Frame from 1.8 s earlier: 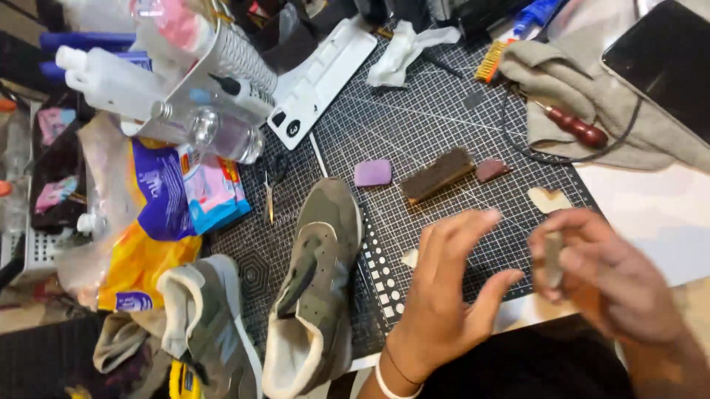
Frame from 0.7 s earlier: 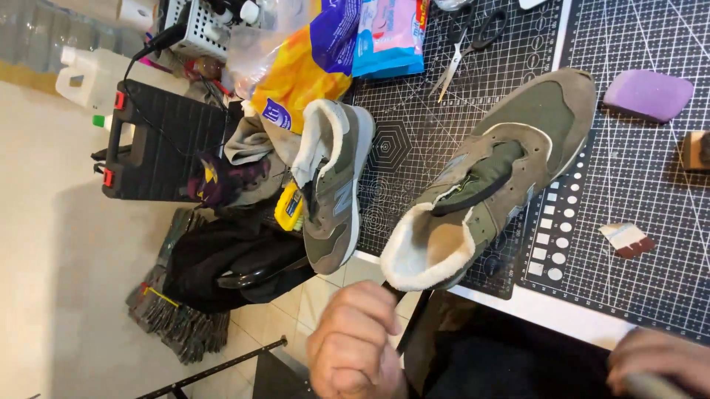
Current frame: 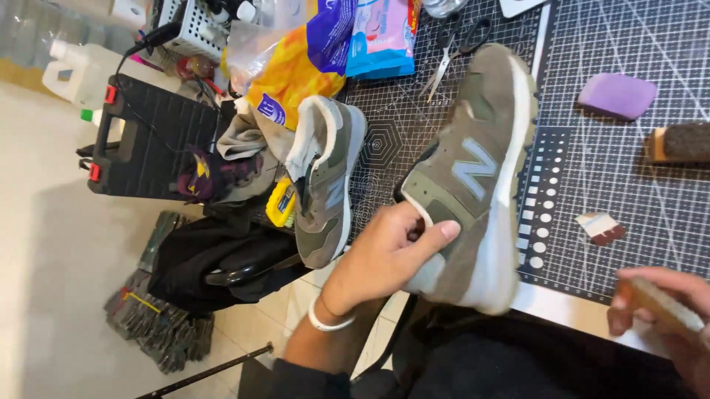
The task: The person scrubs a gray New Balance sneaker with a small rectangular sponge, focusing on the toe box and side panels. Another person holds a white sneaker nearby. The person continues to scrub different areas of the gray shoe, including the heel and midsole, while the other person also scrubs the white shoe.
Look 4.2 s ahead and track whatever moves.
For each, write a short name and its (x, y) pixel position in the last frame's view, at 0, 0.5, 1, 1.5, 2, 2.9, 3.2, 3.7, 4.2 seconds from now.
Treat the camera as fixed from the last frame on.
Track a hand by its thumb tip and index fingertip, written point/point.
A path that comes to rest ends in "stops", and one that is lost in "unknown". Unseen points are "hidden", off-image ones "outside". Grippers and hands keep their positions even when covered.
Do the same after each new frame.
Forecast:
gray-green New Balance sneaker: (472, 177) (467, 176) (464, 162) (465, 160) (451, 164) (478, 156) (492, 158) (507, 155) (493, 153)
small rectangular tan scrubbing sponge: (663, 307) (482, 278) (485, 290) (468, 273) (482, 252) (475, 286) (496, 294) (503, 287) (527, 267)
left hand: (457, 232)/(433, 246) (460, 226)/(427, 255) (451, 214)/(456, 219) (454, 209)/(463, 214) (454, 219)/(458, 189) (473, 208)/(457, 223) (489, 212)/(487, 218) (504, 220)/(507, 211) (502, 227)/(505, 220)
right hand: (690, 310)/(625, 273) (485, 293)/(490, 238) (497, 296)/(499, 253) (465, 267)/(481, 232) (475, 261)/(484, 213) (472, 298)/(480, 262) (494, 301)/(507, 269) (507, 286)/(523, 250) (519, 287)/(534, 251)

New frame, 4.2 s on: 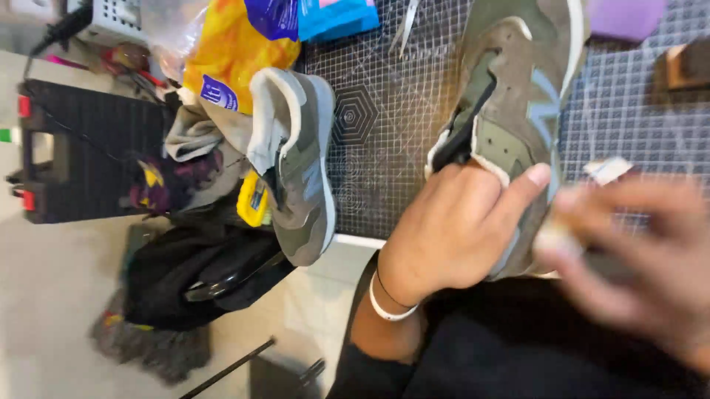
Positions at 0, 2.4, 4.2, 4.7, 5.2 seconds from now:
gray-green New Balance sneaker: (516, 111) (484, 109) (465, 113) (439, 106) (440, 99)
small rectangular tan scrubbing sponge: (558, 238) (572, 210) (548, 256) (503, 229) (548, 227)
left hand: (538, 200)/(537, 191) (572, 240)/(572, 204) (489, 204)/(478, 200) (472, 210)/(461, 207) (462, 186)/(449, 194)
right hand: (549, 262)/(566, 221) (580, 247)/(578, 198) (559, 262)/(548, 228) (511, 246)/(512, 206) (543, 257)/(545, 209)

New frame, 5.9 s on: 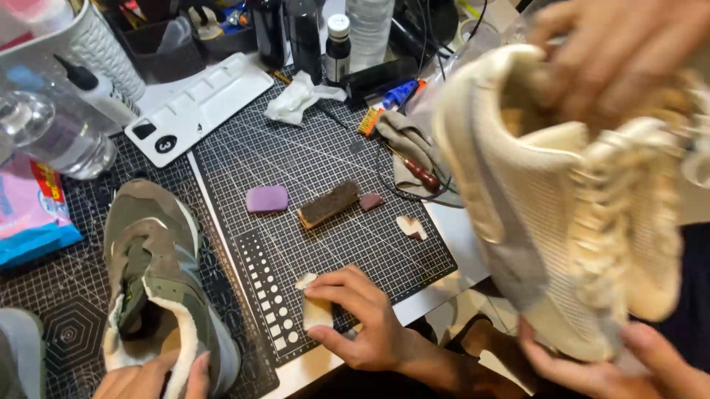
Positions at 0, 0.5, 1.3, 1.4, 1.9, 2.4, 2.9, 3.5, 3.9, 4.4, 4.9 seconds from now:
gray-green New Balance sneaker: (161, 288) (154, 298) (140, 296) (140, 295) (122, 302) (139, 304) (111, 310) (137, 311) (136, 308) (133, 303) (128, 302)
small rectangular tan scrubbing sponge: (317, 311) (304, 320) (305, 343) (306, 346) (310, 349) (278, 335) (240, 338) (186, 344) (173, 354) (177, 370) (182, 385)
left hand: (203, 350)/(189, 361) (194, 358)/(177, 371) (189, 365)/(172, 379) (188, 366)/(172, 378) (164, 370)/(150, 376) (187, 372)/(174, 394) (167, 378)/outside (177, 383)/(181, 390) (173, 384)/(175, 391) (174, 383)/(177, 385) (172, 379)/(174, 396)
right hand: (310, 331)/(307, 294) (295, 339)/(292, 303) (291, 346)/(295, 340) (292, 347)/(302, 344) (303, 352)/(308, 346) (279, 363)/(269, 324) (203, 397)/(197, 382) (175, 352)/(172, 343) (163, 365)/(157, 354) (167, 398)/(168, 382) outside/(177, 384)

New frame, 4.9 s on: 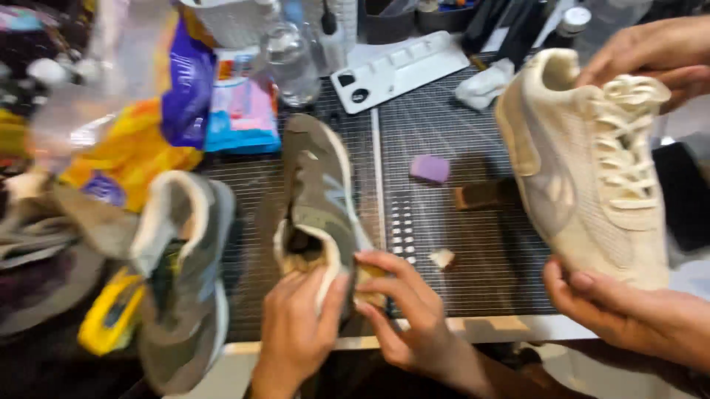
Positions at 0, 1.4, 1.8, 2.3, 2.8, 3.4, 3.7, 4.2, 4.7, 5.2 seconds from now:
small rectangular tan scrubbing sponge: (369, 286) (372, 311) (395, 288) (404, 283) (413, 278) (408, 292) (411, 288) (417, 280) (422, 271) (422, 267)
left hand: (344, 282)/(335, 297) (339, 276)/(332, 295) (364, 304)/(343, 292) (402, 260)/(390, 249) (404, 251)/(384, 254) (408, 241)/(384, 255) (409, 243)/(383, 253) (423, 219)/(403, 237) (432, 211)/(427, 221) (429, 201)/(430, 224)
right hand: (367, 299)/(365, 283) (364, 318)/(359, 305) (399, 296)/(396, 278) (405, 284)/(404, 267) (399, 284)/(404, 266) (400, 295)/(404, 279) (409, 284)/(411, 265) (416, 289)/(420, 273) (430, 272)/(435, 255) (406, 274)/(418, 262)

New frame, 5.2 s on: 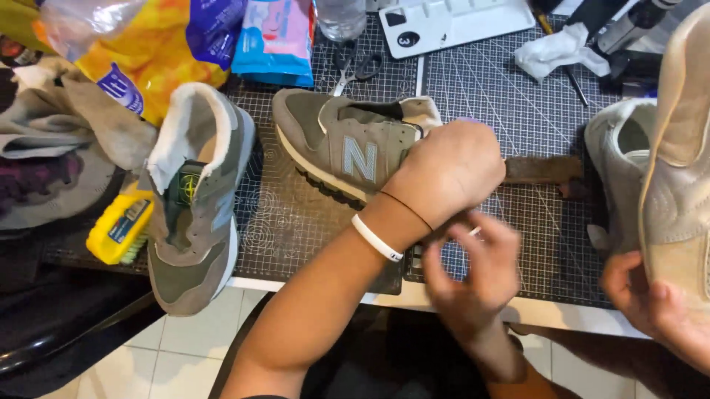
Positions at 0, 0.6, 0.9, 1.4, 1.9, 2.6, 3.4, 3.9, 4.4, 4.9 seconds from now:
gray-green New Balance sneaker: (366, 150) (366, 145) (364, 148) (362, 150) (360, 148) (361, 152) (366, 144) (363, 169) (359, 207) (373, 230)
small rectangular tan scrubbing sponge: (461, 227) (463, 221) (446, 229) (448, 227) (474, 203) (482, 200) (452, 215) (494, 214) (483, 220) (460, 210)
left hand: (480, 159)/(474, 185) (488, 158)/(481, 185) (488, 155)/(476, 172) (485, 154)/(477, 158) (497, 157)/(477, 170) (496, 151)/(479, 166) (485, 154)/(471, 165) (457, 241)/(443, 218) (494, 181)/(469, 178) (481, 160)/(457, 181)
right hand: (440, 232)/(458, 221) (462, 209)/(478, 193) (447, 219)/(465, 206) (446, 221)/(466, 204) (456, 212)/(472, 202) (466, 212)/(484, 199) (461, 209)/(475, 195) (489, 230)/(503, 210) (481, 225)/(496, 203) (472, 202)/(480, 188)

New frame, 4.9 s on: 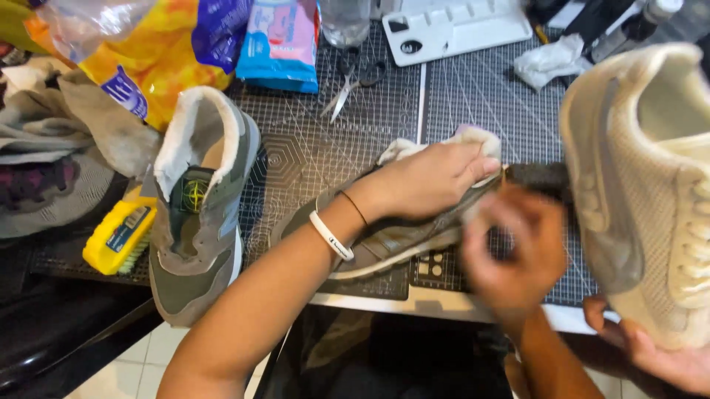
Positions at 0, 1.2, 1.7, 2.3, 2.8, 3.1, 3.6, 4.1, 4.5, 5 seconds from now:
gray-green New Balance sneaker: (388, 231) (408, 219) (399, 213) (402, 211) (398, 203) (401, 197) (393, 195) (395, 189) (396, 187) (390, 191)
small rectangular tan scrubbing sponge: (477, 211) (491, 200) (480, 198) (489, 186) (486, 188) (498, 171) (484, 172) (470, 186) (440, 215) (444, 211)
left hand: (499, 162)/(472, 182) (495, 146)/(479, 177) (492, 142)/(475, 168) (490, 135)/(468, 163) (486, 131)/(469, 161) (493, 127)/(469, 159) (487, 129)/(470, 156) (494, 124)/(475, 159) (487, 119)/(476, 142) (484, 120)/(471, 153)
right hand: (488, 203)/(498, 189) (477, 211)/(489, 199) (475, 204)/(480, 193) (475, 191)/(479, 181) (469, 195)/(476, 189) (475, 189)/(483, 174) (454, 198)/(476, 184) (440, 204)/(452, 186) (433, 220)/(454, 210) (444, 202)/(456, 186)

